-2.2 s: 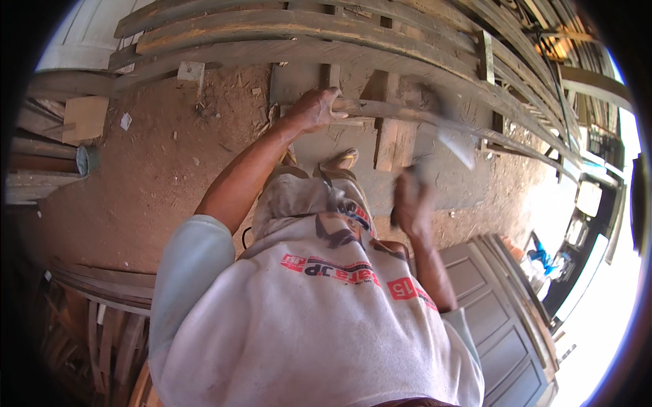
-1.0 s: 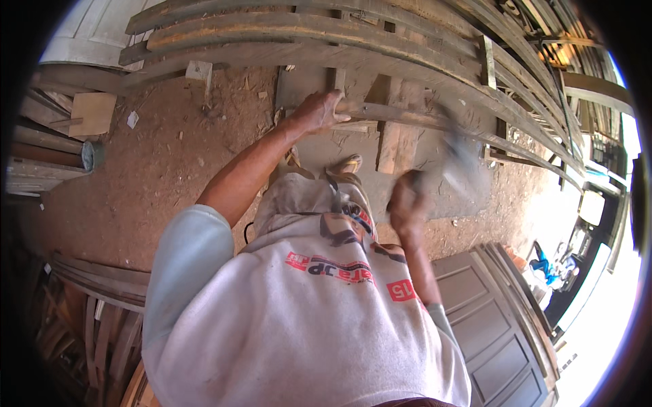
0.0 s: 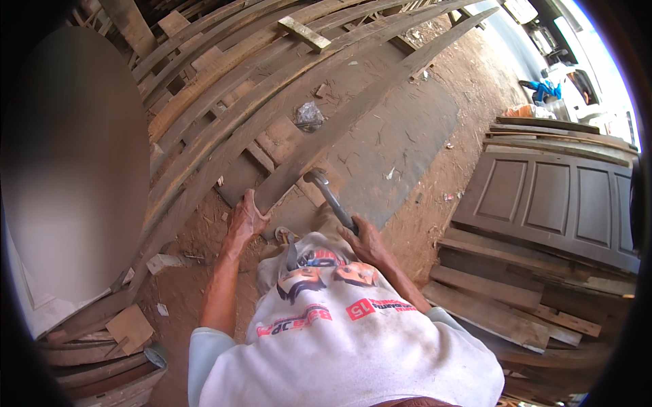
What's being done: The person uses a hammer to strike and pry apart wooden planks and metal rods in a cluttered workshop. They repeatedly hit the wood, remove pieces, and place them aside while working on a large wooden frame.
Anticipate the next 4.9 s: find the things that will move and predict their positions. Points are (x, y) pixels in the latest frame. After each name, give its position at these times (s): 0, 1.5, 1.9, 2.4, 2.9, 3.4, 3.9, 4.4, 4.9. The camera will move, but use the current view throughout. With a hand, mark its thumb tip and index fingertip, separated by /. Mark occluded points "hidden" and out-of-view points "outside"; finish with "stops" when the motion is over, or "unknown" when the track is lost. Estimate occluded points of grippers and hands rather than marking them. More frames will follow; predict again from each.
claw hammer with black handle: (334, 203) (373, 209) (393, 179) (397, 125) (416, 94) (433, 128) (395, 142) (393, 146) (397, 153)
long dark wooden plank: (362, 104) (365, 104) (381, 94) (349, 125) (387, 94) (387, 91) (386, 105) (370, 108) (384, 107)
left hand: (265, 212)/(251, 191) (269, 209)/(250, 196) (272, 208)/(256, 205) (270, 213)/(251, 206) (267, 218)/(250, 213) (271, 218)/(251, 208) (265, 252)/(248, 237) (214, 286)/(191, 275) (205, 290)/(202, 286)
right hand: (338, 228)/(351, 232) (372, 225)/(379, 232) (393, 193)/(397, 196) (412, 127)/(397, 128) (454, 84)/(405, 88) (419, 143)/(430, 122) (388, 144)/(389, 152) (387, 144)/(388, 148) (394, 138)/(391, 143)

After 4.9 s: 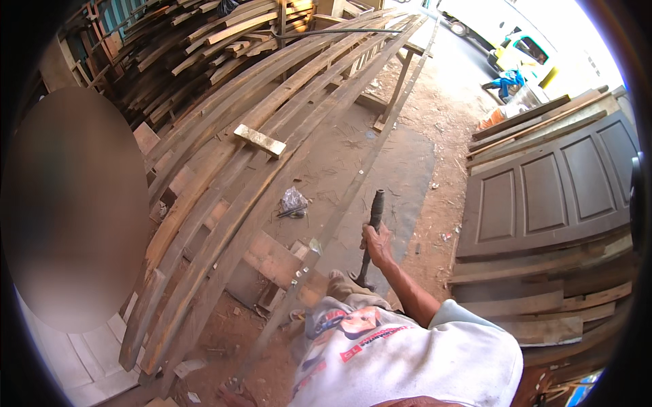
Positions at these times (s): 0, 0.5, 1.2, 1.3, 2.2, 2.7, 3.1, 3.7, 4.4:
claw hammer with black handle: (372, 236) (358, 210) (362, 209) (361, 210) (352, 203) (350, 199) (356, 162) (357, 165) (365, 157)
long dark wooden plank: (354, 185) (362, 172) (370, 172) (368, 172) (351, 170) (346, 172) (348, 150) (346, 157) (351, 160)
left hand: (230, 385)/(226, 380) (216, 379)/(224, 377) (243, 379)/(236, 384) (243, 379)/(236, 387) (246, 329)/(230, 331) (246, 346)/(228, 349) (250, 325)/(229, 327) (247, 339)/(223, 339) (263, 326)/(223, 336)
right hand: (365, 223)/(365, 227) (343, 192)/(351, 193) (350, 192)/(354, 202) (348, 195)/(352, 204) (334, 190)/(342, 186) (335, 181)/(341, 185) (342, 150)/(346, 153) (341, 153)/(347, 155) (357, 130)/(358, 140)

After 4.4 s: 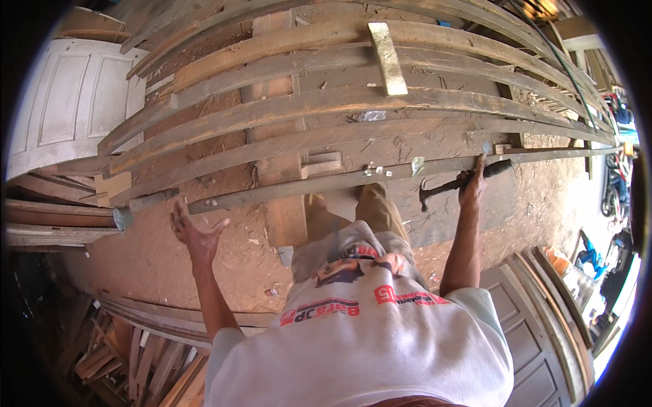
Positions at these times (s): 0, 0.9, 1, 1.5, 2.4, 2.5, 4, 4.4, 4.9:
claw hammer with black handle: (461, 182) (469, 184) (468, 185) (471, 189) (155, 200) (155, 200) (138, 229) (146, 219) (159, 197)
long dark wooden plank: (448, 165) (448, 165) (448, 165) (354, 159) stops
short pale wooden block: (387, 59) (360, 65) (343, 76) (230, 205) (248, 200) (247, 201) (245, 199) (238, 190) (233, 197)
left hand: (222, 217)/(183, 200) (381, 79)/(344, 67) (376, 84)/(339, 73) (248, 210)/(226, 206) (259, 209)/(238, 203) (258, 210)/(237, 204) (255, 212)/(235, 202) (251, 205)/(231, 202) (246, 208)/(225, 205)
right hand: (483, 157)/(474, 162) (474, 161)/(464, 165) (475, 162)/(466, 166) (463, 182)/(464, 187) (120, 215)/(134, 190) (120, 215)/(134, 191) (94, 238)/(104, 218) (83, 242)/(95, 233) (93, 231)/(89, 220)

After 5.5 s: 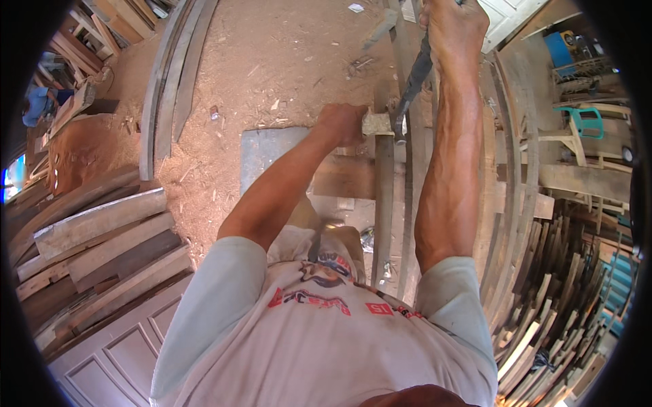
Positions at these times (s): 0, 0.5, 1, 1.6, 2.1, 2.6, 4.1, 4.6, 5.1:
claw hammer with black handle: (420, 66) (430, 93) (437, 97) (466, 168) (452, 186) (457, 179) (447, 209) (443, 241) (451, 273)
short pale wooden block: (371, 124) (373, 129) (381, 136) (378, 141) (381, 151) (380, 153) (386, 168) (383, 173) (380, 175)
left hand: (363, 136)/(362, 111) (363, 143)/(365, 117) (369, 155)/(370, 120) (368, 156)/(370, 128) (369, 161)/(379, 135) (371, 156)/(380, 130) (389, 193)/(381, 153) (383, 196)/(374, 161) (370, 199)/(372, 171)
right hand: outside outside/(453, 23) (491, 41)/(481, 53) (534, 123)/(515, 148) (530, 162)/(510, 174) (504, 142)/(494, 158) (507, 195)/(512, 199) (489, 273)/(478, 269) (490, 305)/(478, 301)

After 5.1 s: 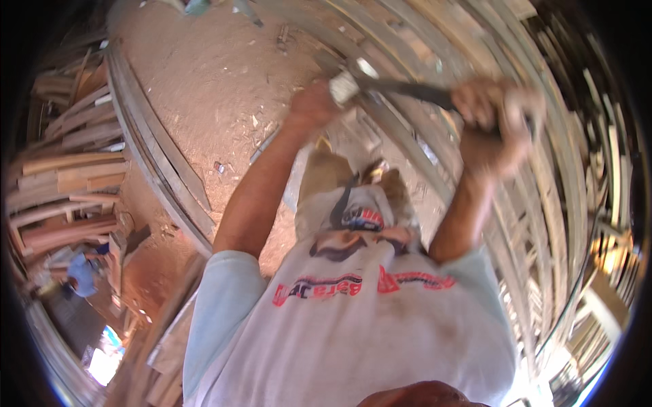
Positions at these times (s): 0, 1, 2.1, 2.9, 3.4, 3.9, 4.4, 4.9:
claw hammer with black handle: (428, 94) (469, 139) (463, 196) (407, 304) (435, 322) (422, 322) (408, 312) (403, 301)
long dark wooden plank: (433, 178) (433, 178) (433, 178) (433, 178) (487, 280) (487, 283) (483, 313) (477, 285)
short pale wooden block: (340, 91) (371, 82) (381, 25) stops
left hand: (354, 115)/(338, 94) (363, 106)/(353, 82) (419, 103)/(435, 94) (378, 180)/(397, 161) (453, 237)/(481, 234) (456, 227)/(481, 224) (446, 247)/(468, 250) (405, 185)/(448, 207)
right hand: (510, 92)/(495, 101) (561, 210)/(545, 204) (509, 293)/(499, 275) (444, 306)/(428, 310) (448, 309)/(437, 311) (430, 320)/(424, 318) (416, 313)/(411, 308) (409, 299)/(407, 294)

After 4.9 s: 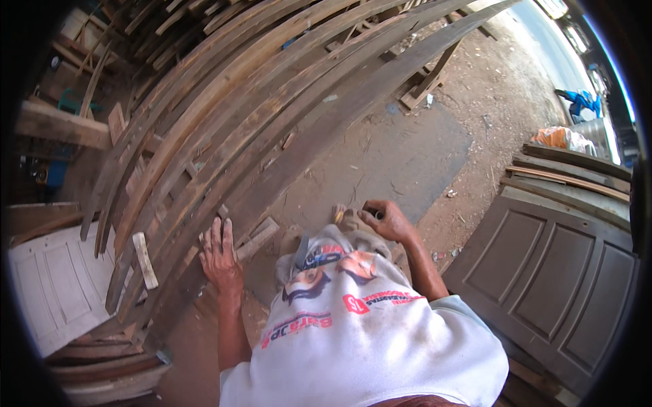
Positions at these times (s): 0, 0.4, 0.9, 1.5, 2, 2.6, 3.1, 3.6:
claw hammer with black handle: (371, 216) (371, 221) (226, 91) (245, 108) stops
long dark wooden plank: (311, 148) (293, 176) (278, 197) (279, 201) (370, 106) (371, 118) (334, 131) (340, 126)
left hand: (229, 252)/(227, 220) (243, 263)/(228, 239) (263, 245)/(246, 226) (273, 240)/(251, 222) (341, 171)/(321, 130) (319, 198)/(303, 164) (236, 260)/(217, 236) (298, 185)/(289, 159)
right hand: (360, 215)/(363, 212) (362, 210)/(370, 216) (399, 21)/(364, 24) (355, 67)/(354, 61) (419, 104)/(422, 105) (413, 107)/(406, 114) (390, 114)/(367, 125) (412, 97)/(410, 100)

